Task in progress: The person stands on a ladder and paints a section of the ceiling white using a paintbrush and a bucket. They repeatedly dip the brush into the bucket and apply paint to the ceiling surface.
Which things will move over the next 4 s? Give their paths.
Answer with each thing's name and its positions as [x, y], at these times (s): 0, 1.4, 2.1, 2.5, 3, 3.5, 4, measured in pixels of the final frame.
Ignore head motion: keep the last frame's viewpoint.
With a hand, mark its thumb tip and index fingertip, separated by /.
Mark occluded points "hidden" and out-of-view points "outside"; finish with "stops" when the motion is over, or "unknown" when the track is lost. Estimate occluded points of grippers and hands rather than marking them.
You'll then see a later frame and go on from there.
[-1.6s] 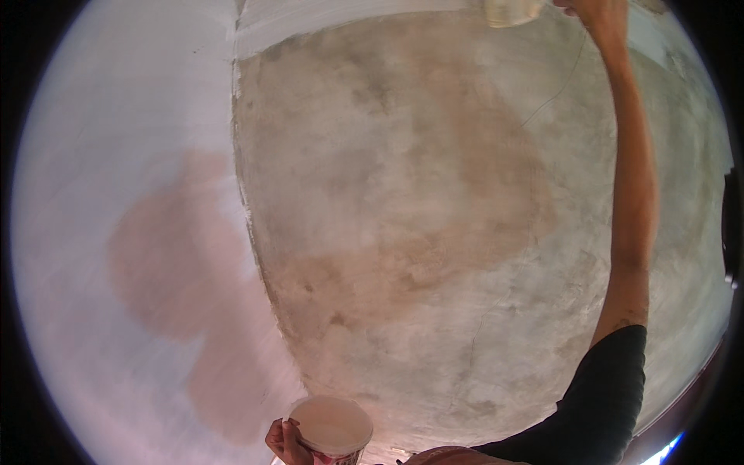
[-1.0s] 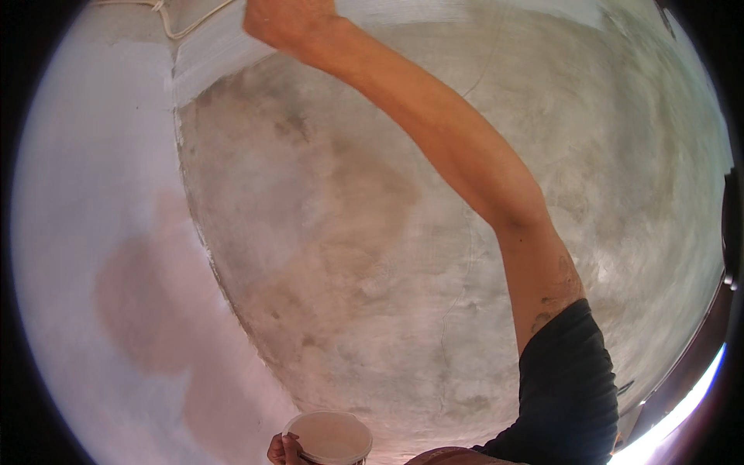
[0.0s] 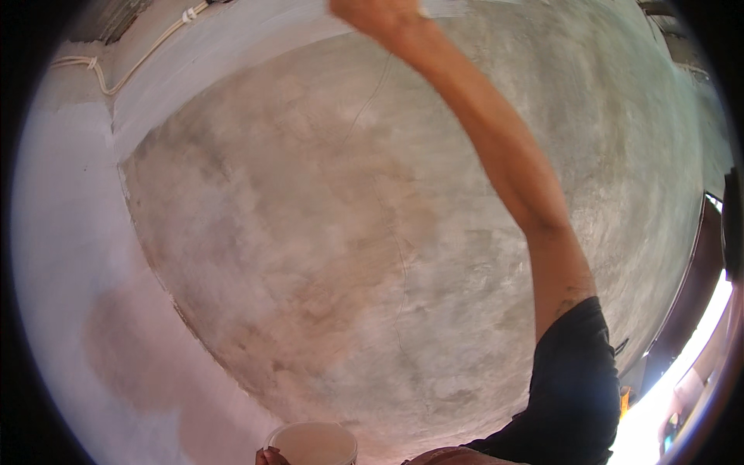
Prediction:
wide paintbrush: hidden outside [134, 107] [119, 126] outside [559, 14] [419, 315]
small paint bucket: [313, 446] [302, 446] outside outside [316, 462] [321, 460] [320, 447]
left hand: [280, 456]/[278, 452] [266, 458]/[261, 450] outside outside outside/[281, 463] [290, 461]/[287, 460] [269, 447]/[283, 452]
right hand: outside outside [146, 51]/[159, 64] [118, 102]/[127, 105] outside [589, 12]/[586, 10] [459, 255]/[448, 257]

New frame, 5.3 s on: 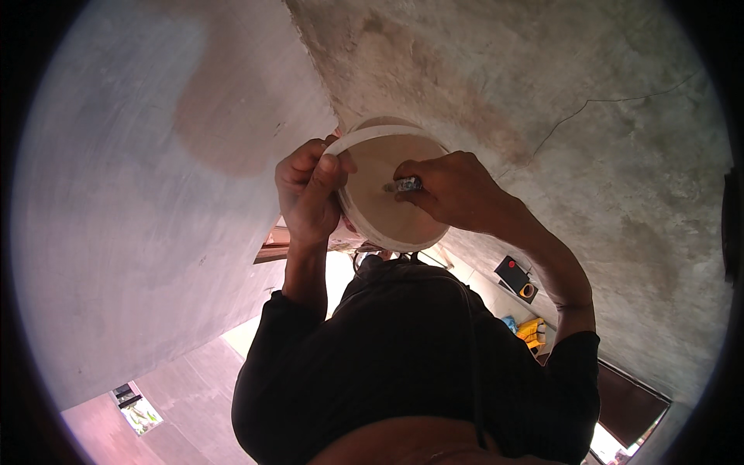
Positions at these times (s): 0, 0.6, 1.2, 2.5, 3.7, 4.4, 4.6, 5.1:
wide paintbrush: [396, 186] [419, 170] [408, 174] [406, 162] [393, 166] [397, 163] [408, 153] hidden
small paint bucket: [391, 188] [403, 190] [388, 190] [374, 187] [374, 191] [364, 191] [363, 176] [344, 200]
left hand: [321, 161]/[341, 166] [340, 168]/[358, 176] [320, 171]/[340, 176] [304, 176]/[325, 181] [303, 175]/[324, 180] [293, 180]/[316, 181] [293, 161]/[312, 170] [295, 178]/[311, 183]
right hand: [402, 199]/[403, 180] [433, 196]/[435, 180] [433, 193]/[432, 171] [429, 187]/[430, 165] [422, 184]/[419, 166] [421, 185]/[419, 166] [436, 181]/[433, 162] unknown

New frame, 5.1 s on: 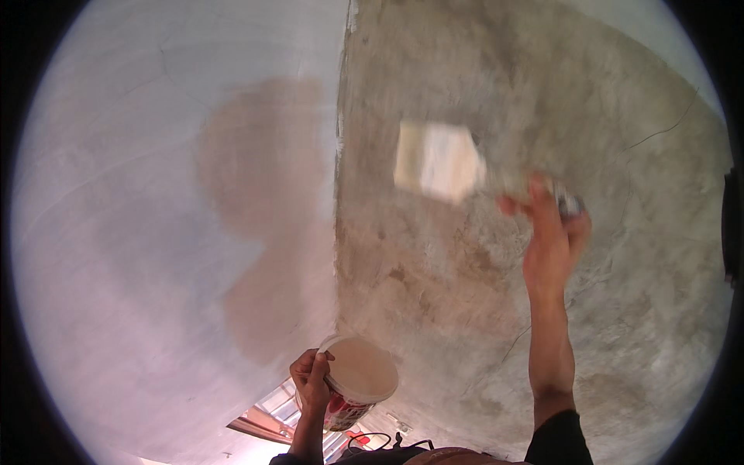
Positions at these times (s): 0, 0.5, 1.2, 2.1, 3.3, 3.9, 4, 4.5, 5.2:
wide paintbrush: [474, 172] [389, 7] [543, 10] outside hidden outside outside [676, 77] outside
small paint bucket: [357, 379] [353, 371] [374, 373] [356, 372] [377, 374] [358, 379] [367, 377] [399, 365] [382, 379]
left hand: [321, 353]/[331, 361] [320, 350]/[329, 357] [337, 355]/[345, 359] [340, 374]/[323, 357] [337, 351]/[345, 360] [340, 379]/[323, 365] [327, 360]/[334, 368] [362, 339]/[370, 346] [341, 363]/[350, 371]
right hand: [538, 189]/[527, 184] outside/[410, 9] outside outside outside outside outside unknown

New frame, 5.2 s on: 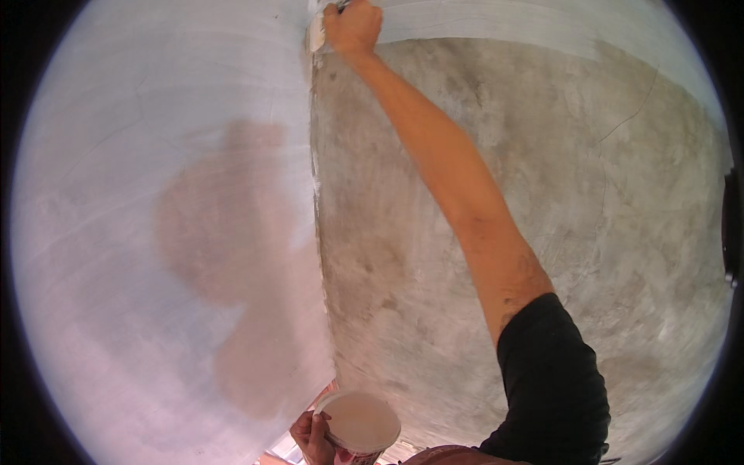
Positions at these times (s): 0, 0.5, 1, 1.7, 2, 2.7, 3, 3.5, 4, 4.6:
wide paintbrush: [322, 24] [414, 12] [686, 88] [610, 38] hidden [678, 85] hidden outside [662, 68] hidden
small paint bucket: [358, 427] [342, 412] [356, 400] [348, 395] [352, 392] [374, 389] [370, 392] [353, 401] [355, 397] [358, 386]
left hand: [314, 413]/[325, 420] [320, 414]/[306, 401] [323, 394]/[317, 384] [318, 395]/[309, 382] [310, 386]/[307, 376] [325, 373]/[327, 386] [321, 378]/[322, 387] [332, 400]/[317, 387] [315, 385]/[309, 382] [306, 373]/[308, 368]
right hand: [334, 8]/[339, 15] outside unknown

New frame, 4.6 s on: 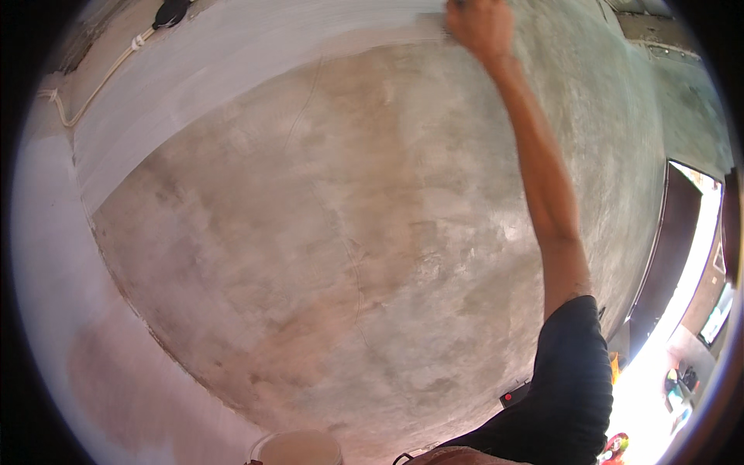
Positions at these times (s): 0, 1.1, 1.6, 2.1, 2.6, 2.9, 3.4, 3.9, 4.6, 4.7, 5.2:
wide paintbrush: [452, 14] [157, 94] [266, 368] [327, 427] [338, 459] [336, 457] [327, 446] [312, 442] [313, 448] [305, 442] [322, 430]
small paint bucket: [299, 450] [306, 461] outside [315, 460] [318, 457] [321, 461] [319, 460] [320, 463] [298, 458] [296, 457] [305, 452]
left hand: outside/[256, 461] outside outside [267, 460]/[284, 461] [270, 458]/[287, 458] [274, 462]/[290, 464] [272, 461]/[288, 460] [270, 460]/[287, 460] [255, 463]/[272, 462] [253, 463]/[270, 462] [259, 463]/[276, 461]
right hand: outside/[465, 1] [178, 100]/[190, 99] [271, 341]/[272, 342] [343, 413]/[327, 410] [350, 454]/[337, 453] [349, 454]/[338, 451] [332, 441]/[327, 436] [333, 441]/[321, 434] [319, 437]/[320, 438] [321, 439]/[317, 434] [338, 428]/[330, 419]

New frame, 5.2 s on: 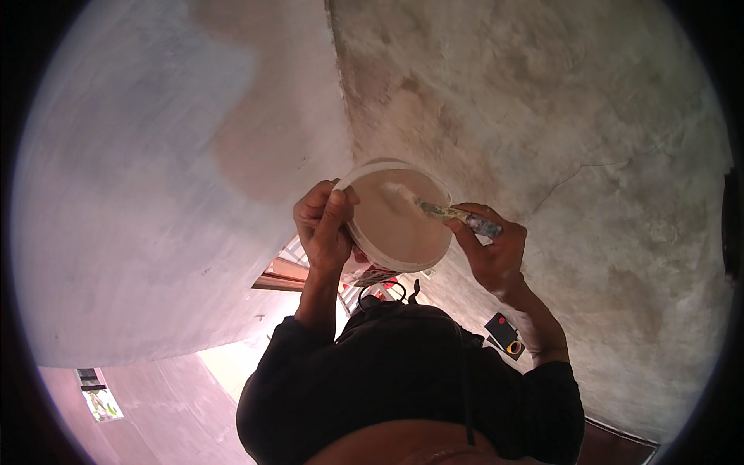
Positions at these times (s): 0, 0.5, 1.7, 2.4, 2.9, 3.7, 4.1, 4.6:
wide paintbrush: [432, 209] [411, 211] [418, 220] [433, 224] outside hidden hidden hidden
small paint bucket: [395, 217] [392, 222] [397, 216] [384, 226] [381, 215] [351, 212] [356, 222] [352, 232]
left hand: [331, 190]/[352, 199] [334, 192]/[352, 201] [336, 190]/[355, 198] [334, 191]/[348, 195] [347, 187]/[358, 193] [316, 191]/[327, 195] [322, 194]/[332, 200] [317, 211]/[327, 216]
right hand: [450, 226]/[452, 208] [431, 228]/[429, 210] [444, 214]/[438, 209] [454, 232]/[453, 222] unknown

